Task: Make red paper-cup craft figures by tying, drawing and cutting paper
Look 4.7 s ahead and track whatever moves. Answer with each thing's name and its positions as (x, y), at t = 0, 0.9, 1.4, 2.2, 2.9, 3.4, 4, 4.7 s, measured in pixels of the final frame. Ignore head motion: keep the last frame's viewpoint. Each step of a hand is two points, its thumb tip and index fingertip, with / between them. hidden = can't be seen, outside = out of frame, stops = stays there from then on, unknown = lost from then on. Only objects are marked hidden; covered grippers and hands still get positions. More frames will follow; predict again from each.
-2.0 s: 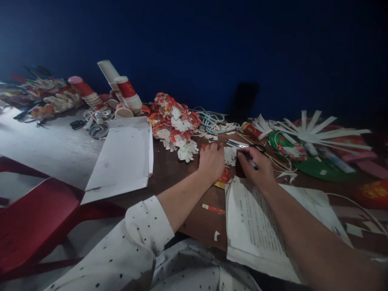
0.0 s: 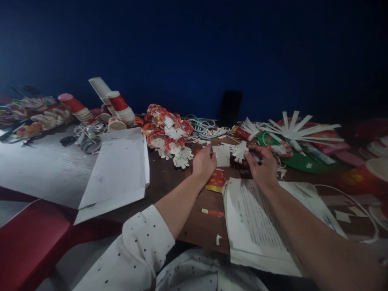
black pen: (256, 158) (242, 162) (243, 162) (252, 155) (257, 160) (257, 160) (252, 162) (237, 169)
square white paper piece: (221, 155) (225, 154) (227, 154) (228, 154) (229, 155) (230, 156) (228, 156) (221, 158)
white paper figure cutout: (239, 151) (228, 153) (229, 153) (227, 158) (230, 158) (231, 159) (227, 160) (220, 162)
left hand: (213, 154)/(212, 144) (219, 153)/(222, 150) (223, 153)/(224, 154) (225, 152)/(223, 155) (228, 155)/(225, 155) (229, 159)/(227, 155) (224, 154)/(221, 156) (218, 155)/(216, 158)
right hand: (246, 151)/(248, 147) (233, 153)/(236, 148) (234, 154)/(237, 148) (234, 151)/(236, 149) (234, 151)/(239, 148) (235, 151)/(239, 148) (233, 152)/(236, 150) (229, 162)/(226, 158)

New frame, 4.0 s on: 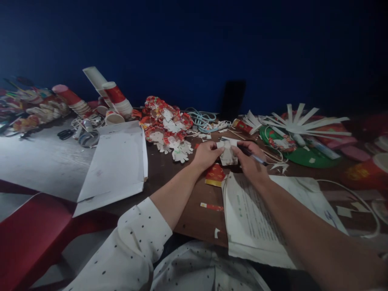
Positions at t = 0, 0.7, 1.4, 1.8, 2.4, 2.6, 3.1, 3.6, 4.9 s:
black pen: (253, 156) (238, 164) (241, 160) (247, 154) (245, 154) (245, 155) (246, 154) (247, 161) (243, 159)
square white paper piece: (229, 150) (221, 152) stops
left hand: (224, 149)/(221, 150) (218, 149)/(216, 152) (222, 161)/(222, 162) (223, 162)/(222, 162) (224, 161)/(223, 163) stops
right hand: (234, 146)/(237, 144) (229, 156)/(227, 152) (233, 154)/(232, 150) (232, 149)/(229, 146) (229, 151)/(227, 149) (229, 151)/(227, 150) (229, 152)/(228, 152) (231, 157)/(230, 156) (229, 156)/(228, 154)

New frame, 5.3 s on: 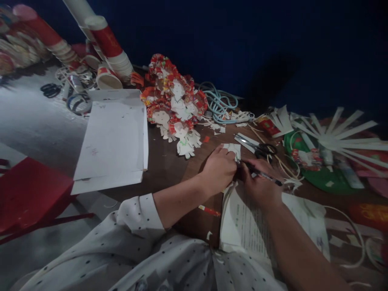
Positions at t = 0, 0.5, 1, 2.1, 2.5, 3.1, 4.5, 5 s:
black pen: (259, 173) (272, 174) (264, 176) (258, 166) (258, 165) (277, 171) (277, 177) (275, 175)
square white paper piece: (233, 151) (233, 152) (234, 153) (232, 154) (233, 153) (245, 150) (245, 155) (245, 157)
white paper figure cutout: hidden hidden (236, 158) hidden hidden (248, 151) (244, 160) (245, 160)
left hand: (232, 167)/(231, 167) (232, 169)/(231, 166) (232, 165)/(231, 164) (231, 165)/(230, 164) (231, 164)/(230, 164) (246, 154)/(239, 147) (247, 160)/(241, 157) (246, 163)/(241, 159)
right hand: (243, 165)/(242, 160) (254, 162)/(254, 154) (253, 162)/(252, 153) (245, 156)/(245, 149) (242, 156)/(244, 149) (260, 155)/(262, 149) (256, 160)/(259, 153) (253, 160)/(258, 153)

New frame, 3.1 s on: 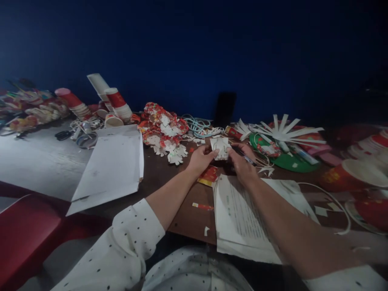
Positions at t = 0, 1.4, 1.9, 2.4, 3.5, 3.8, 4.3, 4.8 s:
square white paper piece: (219, 148) (220, 151) (221, 153) (219, 152) (220, 151) (210, 145) stops
white paper figure cutout: (222, 149) (221, 155) (221, 155) (220, 153) (221, 153) (230, 150) (225, 154) (223, 156)
left hand: (220, 149)/(216, 148) (221, 154)/(219, 155) (222, 157)/(219, 156) (223, 156)/(219, 156) (215, 148)/(214, 154) (207, 143)/(206, 151) stops

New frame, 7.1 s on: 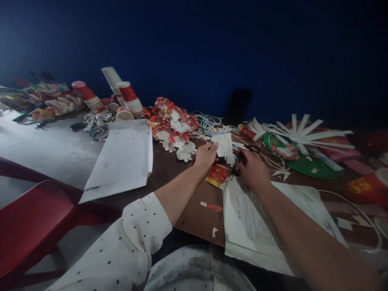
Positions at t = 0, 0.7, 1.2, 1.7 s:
square white paper piece: (222, 145) (232, 144) (237, 141) (237, 141)
left hand: (217, 142)/(218, 151) (227, 147)/(228, 151) (223, 148)/(228, 145) (214, 131)/(218, 127)
right hand: (240, 160)/(238, 148) (239, 153)/(236, 158) (243, 151)/(240, 155) (243, 150)/(239, 153)

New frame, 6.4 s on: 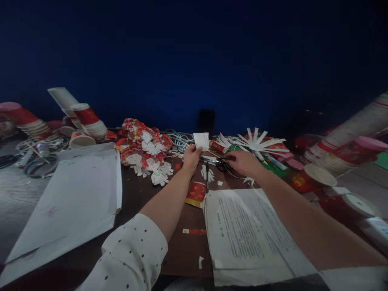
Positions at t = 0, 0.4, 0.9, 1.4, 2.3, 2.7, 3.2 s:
black-handled scissors: (216, 162) (214, 160) (215, 158) (214, 152) (209, 155) (208, 157) (206, 154)
right hand: (228, 160)/(226, 158) (223, 164)/(221, 161) (222, 163)/(218, 156) (216, 151)/(212, 149) (207, 159)/(207, 157) (206, 161)/(206, 157) (204, 160)/(204, 158)

